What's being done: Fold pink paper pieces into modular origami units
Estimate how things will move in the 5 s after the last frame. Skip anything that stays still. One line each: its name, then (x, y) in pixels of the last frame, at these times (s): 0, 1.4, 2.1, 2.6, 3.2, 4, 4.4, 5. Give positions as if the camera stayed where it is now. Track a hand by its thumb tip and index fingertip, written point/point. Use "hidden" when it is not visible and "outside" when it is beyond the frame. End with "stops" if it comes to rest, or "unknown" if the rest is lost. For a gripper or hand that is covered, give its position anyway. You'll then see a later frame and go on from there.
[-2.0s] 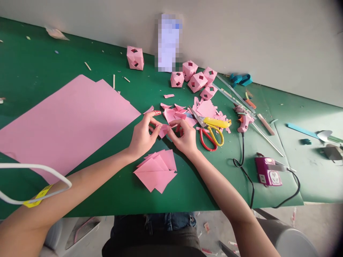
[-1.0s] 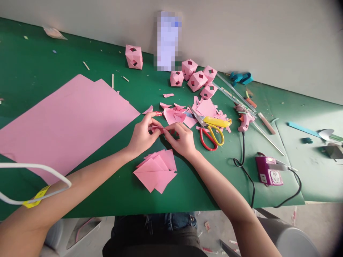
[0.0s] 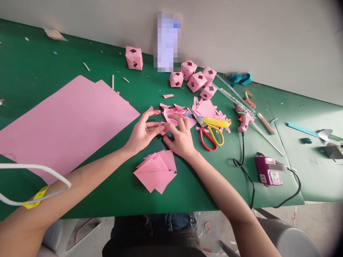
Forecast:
small folded pink paper piece: (166, 128) (165, 155) hidden hidden hidden hidden hidden hidden
creased pink paper square: hidden hidden hidden (172, 143) (167, 124) (163, 130) (161, 127) (163, 126)
stack of folded pink papers: (156, 171) (156, 171) (155, 173) (163, 153) stops
left hand: (166, 126)/(159, 113) (153, 113)/(154, 114) (155, 114)/(156, 115) (148, 110)/(152, 113) (162, 124)/(159, 116) (162, 127)/(160, 117) (161, 121)/(156, 113) (158, 119)/(154, 111)
right hand: (166, 134)/(161, 127) (156, 154)/(158, 151) (156, 182)/(149, 156) (167, 143)/(167, 139) (171, 129)/(171, 124) (170, 128)/(169, 122) (170, 132)/(163, 128) (166, 136)/(161, 130)

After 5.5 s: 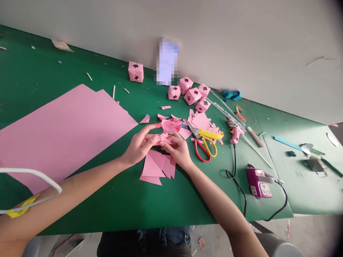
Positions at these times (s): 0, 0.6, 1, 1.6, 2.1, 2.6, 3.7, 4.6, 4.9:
creased pink paper square: (163, 139) (161, 140) (159, 143) (159, 142) (160, 142) (161, 143) (161, 134) (160, 131) (163, 132)
left hand: (160, 136)/(160, 126) (166, 147)/(159, 122) (168, 148)/(162, 124) (168, 147)/(163, 130) (168, 147)/(163, 133) (169, 147)/(163, 133) (164, 137)/(156, 126) (162, 136)/(152, 124) (163, 138)/(156, 125)
right hand: (159, 142)/(161, 144) (160, 144)/(163, 132) (164, 143)/(163, 142) (165, 141)/(164, 141) (165, 140)/(164, 139) (165, 139)/(164, 138) (164, 137)/(165, 140) (182, 130)/(166, 139) (176, 132)/(166, 140)

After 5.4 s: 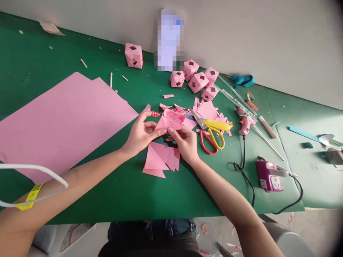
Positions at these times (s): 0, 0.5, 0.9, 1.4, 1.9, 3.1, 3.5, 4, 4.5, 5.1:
creased pink paper square: (167, 124) (170, 126) (172, 125) (174, 125) (172, 124) (167, 132) (163, 130) (164, 126) (161, 126) (162, 132)
left hand: (167, 131)/(157, 117) (168, 132)/(156, 117) (168, 130)/(154, 116) (167, 130)/(155, 115) (159, 118)/(155, 113) (163, 129)/(157, 118) (163, 127)/(156, 119) stops
right hand: (169, 128)/(168, 131) (167, 129)/(167, 131) (169, 128)/(169, 130) (172, 127)/(171, 130) (175, 125)/(174, 127) (170, 131)/(172, 121) (167, 133)/(167, 122) (182, 124)/(170, 127) (172, 128)/(169, 127) (174, 128)/(163, 131)

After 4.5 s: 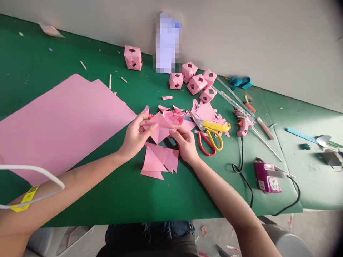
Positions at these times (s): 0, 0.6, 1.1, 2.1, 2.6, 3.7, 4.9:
creased pink paper square: (160, 127) (160, 134) (163, 136) (167, 129) (168, 130) (169, 125) (181, 60)
left hand: (160, 125)/(153, 119) (161, 127)/(153, 118) (162, 128)/(154, 118) (161, 127)/(150, 115) (162, 129)/(152, 117) (161, 122)/(151, 110) (191, 67)/(186, 36)
right hand: (171, 129)/(168, 128) (172, 130)/(162, 133) (161, 136)/(164, 133) (164, 133)/(168, 129) (167, 130)/(167, 131) (174, 121)/(172, 125) (196, 49)/(188, 69)

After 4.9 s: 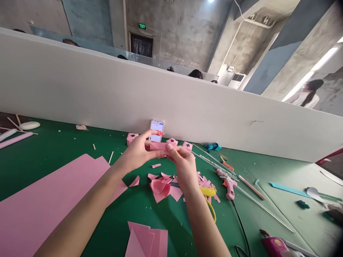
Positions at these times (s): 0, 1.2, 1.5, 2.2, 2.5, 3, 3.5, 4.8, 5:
creased pink paper square: (161, 148) (160, 147) (160, 147) (158, 145) (159, 145) (160, 145) (160, 145) (154, 148) (151, 145)
left hand: (168, 152)/(164, 135) (164, 151)/(158, 132) (164, 151)/(157, 132) (161, 149)/(154, 130) (161, 149)/(154, 130) (158, 148)/(153, 131) (158, 147)/(151, 130) (155, 151)/(152, 135) (153, 148)/(151, 132)
right hand: (168, 145)/(166, 152) (162, 150)/(163, 158) (161, 148)/(166, 158) (162, 148)/(163, 155) (163, 148)/(165, 155) (164, 147)/(166, 156) (163, 148)/(164, 155) (168, 152)/(167, 155) (172, 148)/(171, 149)

